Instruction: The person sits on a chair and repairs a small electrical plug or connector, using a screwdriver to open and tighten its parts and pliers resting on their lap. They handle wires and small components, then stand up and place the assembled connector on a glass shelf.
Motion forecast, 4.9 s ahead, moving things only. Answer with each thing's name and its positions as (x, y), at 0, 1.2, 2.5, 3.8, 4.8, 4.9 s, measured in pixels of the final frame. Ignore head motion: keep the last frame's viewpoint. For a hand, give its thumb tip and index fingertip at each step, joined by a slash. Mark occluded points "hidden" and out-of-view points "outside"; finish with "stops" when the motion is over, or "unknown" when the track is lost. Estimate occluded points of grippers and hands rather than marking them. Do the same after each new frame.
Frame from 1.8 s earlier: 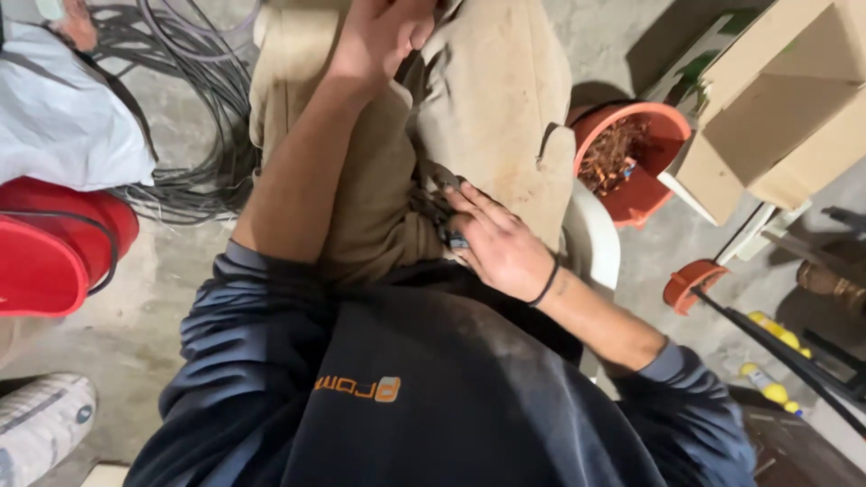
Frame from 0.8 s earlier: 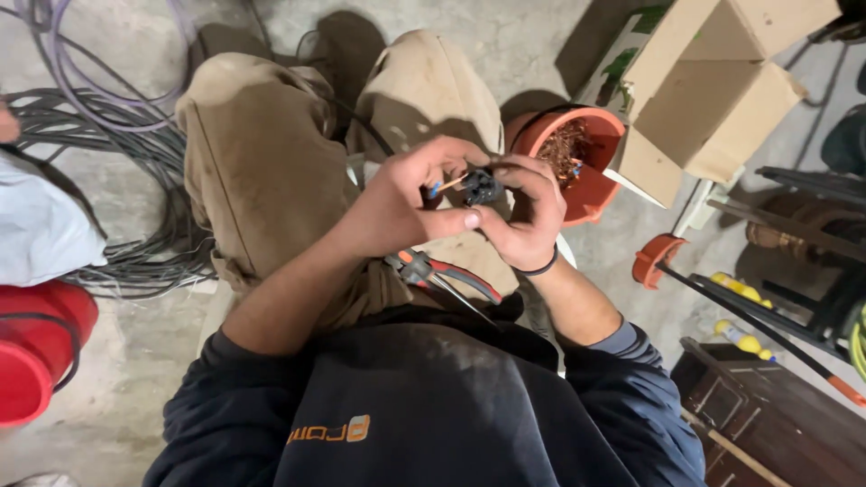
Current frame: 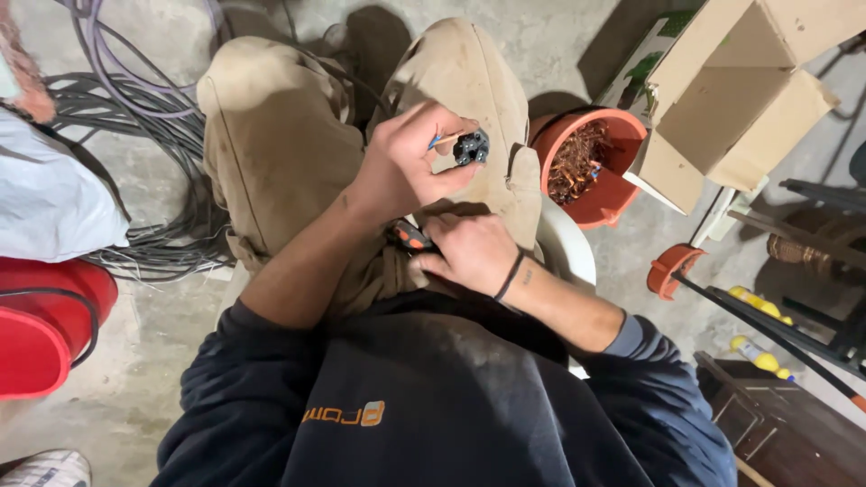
black plug connector: (470, 147) (450, 162) (451, 161) (510, 121) (482, 143) (481, 143)
black and orange screwdriver: (417, 239) (615, 196) (583, 179) (546, 108) (504, 124) (504, 124)
black cable with stripped wires: (436, 142) (406, 150) (419, 157) (404, 123) (423, 139) (423, 139)
left hand: (473, 164)/(466, 129) (459, 181)/(465, 148) (458, 169)/(467, 145) (423, 144)/(412, 126) (453, 145)/(433, 144) (454, 148)/(438, 144)
right hand: (414, 264)/(435, 230) (681, 207)/(705, 190) (604, 199)/(621, 169) (511, 145)/(521, 103) (484, 165)/(491, 121) (484, 165)/(490, 120)

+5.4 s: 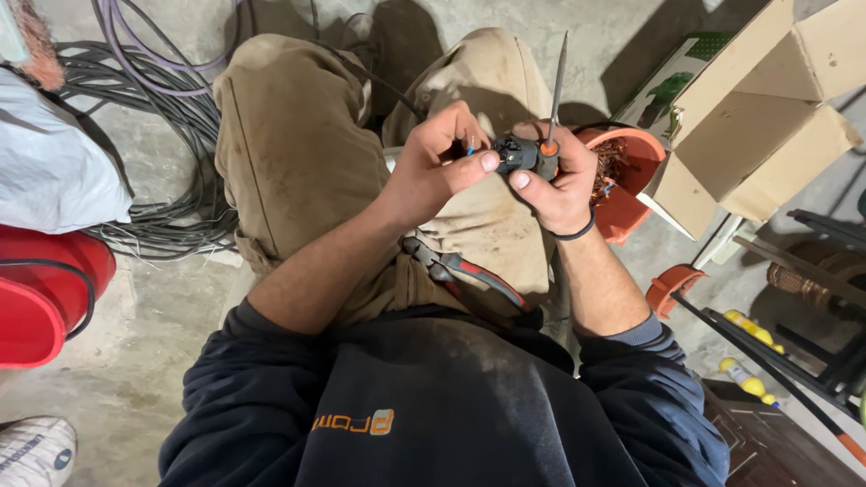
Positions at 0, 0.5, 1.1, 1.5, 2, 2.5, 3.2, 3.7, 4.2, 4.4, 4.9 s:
black plug connector: (516, 153) (511, 153) (495, 153) stops
black and orange screwdriver: (548, 143) (546, 143) (517, 146) (526, 131) (617, 193) (604, 182) (607, 179) (592, 186) (584, 187) (577, 181) (601, 187)
left hand: (492, 161)/(474, 155) (493, 163)/(467, 158) (477, 159)/(482, 141) (481, 152)/(490, 143) (481, 155)/(480, 145) (479, 155)/(478, 148) (485, 158)/(482, 149) (483, 157)/(481, 146) stops
right hand: (516, 177)/(525, 130) (511, 177)/(524, 132) (492, 168)/(525, 129) (512, 168)/(547, 126) (643, 212)/(687, 200) (636, 197)/(677, 187) (605, 231)/(666, 151) (595, 237)/(645, 167) (626, 223)/(636, 186) (599, 234)/(662, 191) (590, 242)/(657, 170)

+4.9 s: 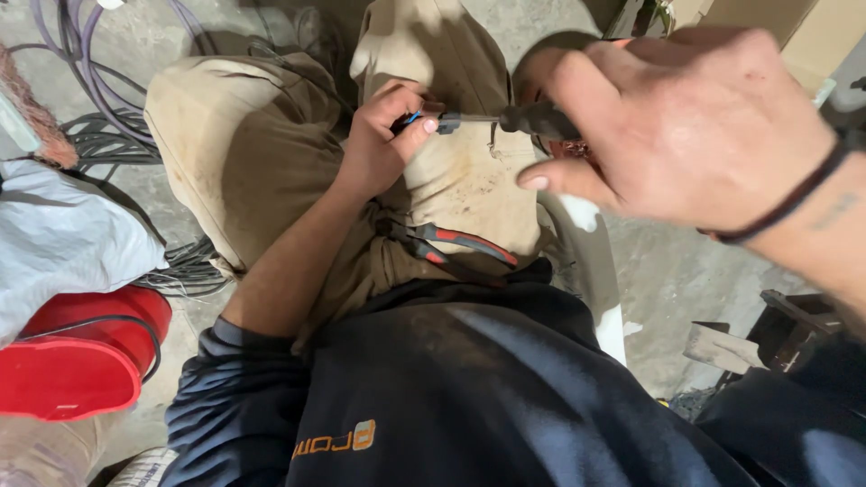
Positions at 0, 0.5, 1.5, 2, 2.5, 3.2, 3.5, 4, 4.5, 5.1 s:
black plug connector: (445, 120) (445, 120) (452, 123) (449, 124) (455, 119) (461, 114) (452, 115) (450, 115) (448, 119) (454, 121)
black and orange screwdriver: (511, 119) (520, 128) (525, 132) (517, 136) (527, 142) (537, 132) (528, 136) (535, 122) (543, 123) (549, 130)
black cable with stripped wires: (403, 122) (402, 121) (408, 130) (415, 129) (430, 124) (432, 121) (429, 120) (427, 121) (432, 126) (433, 129)
left hand: (433, 125)/(424, 117) (431, 125)/(428, 117) (437, 137)/(440, 120) (446, 137)/(437, 118) (457, 134)/(457, 105) (463, 132)/(449, 102) (460, 131)/(453, 99) (456, 131)/(445, 103) (460, 132)/(450, 106) (458, 136)/(451, 113)
right hand: (523, 185)/(565, 78) (561, 172)/(573, 100) (585, 134)/(554, 94) (557, 169)/(577, 114) (566, 177)/(584, 144) (563, 164)/(554, 122) (541, 160)/(552, 118) (548, 134)/(565, 105) (592, 127)/(576, 97) (557, 147)/(567, 121)

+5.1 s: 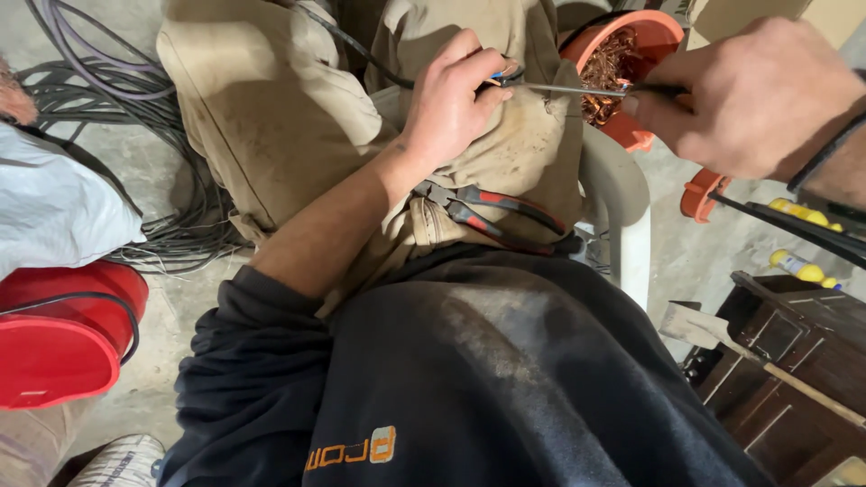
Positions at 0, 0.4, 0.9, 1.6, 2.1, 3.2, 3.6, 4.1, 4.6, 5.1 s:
black plug connector: (511, 77) (512, 79) (512, 81) (519, 75) (515, 84) (514, 84) (518, 83) (510, 79) (502, 76) (477, 41)
black and orange screwdriver: (629, 92) (633, 94) (633, 97) (620, 94) (596, 95) (597, 96) (608, 96) (607, 93) (570, 74) (516, 30)
black cable with stripped wires: (486, 84) (485, 87) (489, 88) (487, 86) (407, 82) (407, 87) (408, 87) (402, 82) (456, 87) (416, 37)
left hand: (511, 95)/(510, 67) (512, 96)/(512, 65) (513, 99)/(510, 72) (518, 95)/(520, 59) (519, 95)/(527, 63) (519, 96)/(524, 68) (515, 94)/(520, 67) (512, 91)/(516, 62) (502, 103)/(504, 48) (438, 62)/(429, 15)
right hand: (640, 111)/(648, 84) (638, 116)/(680, 100) (640, 117)/(665, 102) (642, 123)/(637, 73) (646, 116)/(599, 82) (625, 118)/(618, 89) (623, 110)/(619, 91) (617, 104)/(609, 77) (551, 88)/(533, 69) (478, 82)/(472, 29)

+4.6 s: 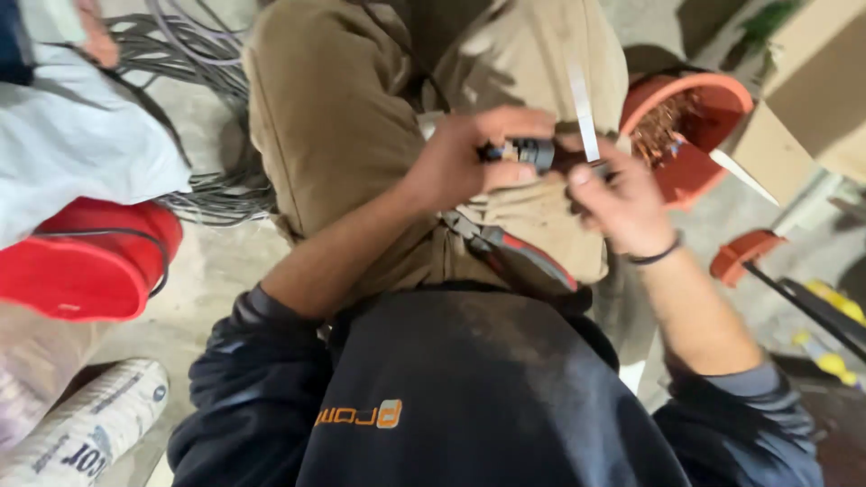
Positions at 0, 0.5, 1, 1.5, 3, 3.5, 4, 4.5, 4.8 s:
black plug connector: (533, 153) (518, 116) (522, 102) (522, 107) (520, 97) (528, 118) (529, 118) (506, 107) (517, 113)
black and orange screwdriver: (595, 162) (557, 112) (567, 94) (564, 98) (558, 82) (567, 102) (566, 102) (562, 89) (566, 94)
black cable with stripped wires: (490, 153) (464, 106) (468, 104) (469, 112) (450, 117) (473, 133) (474, 128) (452, 124) (468, 121)
left hand: (527, 175)/(540, 130) (478, 130)/(479, 91) (478, 107)/(479, 78) (473, 113)/(477, 96) (466, 111)/(462, 96) (476, 142)/(474, 126) (488, 139)/(485, 127) (469, 126)/(461, 115) (500, 134)/(479, 102)
right hand: (574, 172)/(564, 147) (512, 148)/(518, 101) (517, 126)/(530, 86) (513, 131)/(527, 90) (518, 118)/(523, 83) (522, 145)/(535, 99) (522, 147)/(539, 99) (512, 132)/(546, 88) (519, 136)/(562, 90)

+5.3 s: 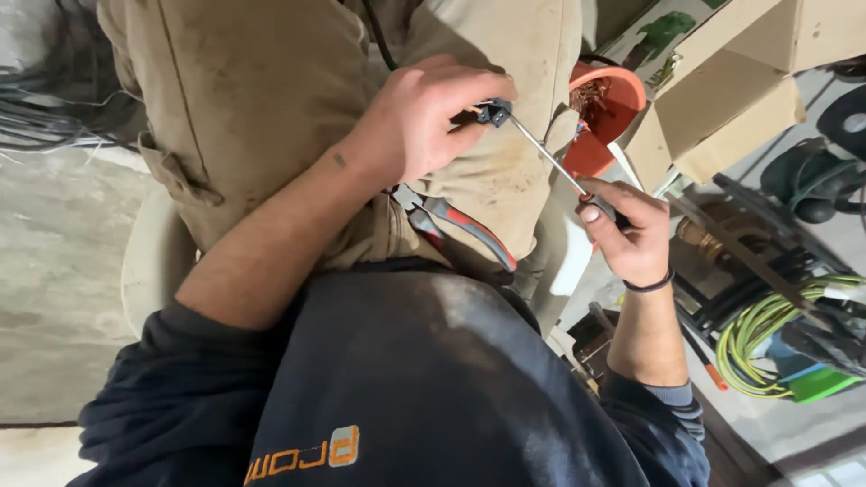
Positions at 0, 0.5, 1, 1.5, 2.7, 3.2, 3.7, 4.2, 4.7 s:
black plug connector: (495, 112) (496, 112) (495, 117) (489, 110) (500, 92) (507, 81) (509, 89) (511, 93) (512, 114)
black and orange screwdriver: (582, 193) (583, 194) (584, 193) (562, 163) (553, 112) (569, 105) (570, 106) (573, 109) (565, 136)
black cable with stripped wires: (463, 118) (463, 116) (462, 122) (461, 116) (437, 90) (448, 83) (441, 84) (446, 87) (479, 106)
left hand: (482, 130)/(507, 93) (480, 129)/(508, 89) (480, 136)/(509, 102) (478, 128)/(499, 93) (467, 124)/(473, 85) (450, 90)/(456, 71) (454, 91)/(462, 71) (458, 88)/(465, 77) (473, 110)/(478, 98)
right hand: (584, 208)/(584, 183) (585, 206)/(584, 183) (596, 193)/(587, 202) (566, 170)/(578, 175) (486, 119)/(524, 78) (493, 107)/(530, 67) (498, 110)/(523, 74) (495, 112)/(523, 72) (497, 134)/(532, 86)

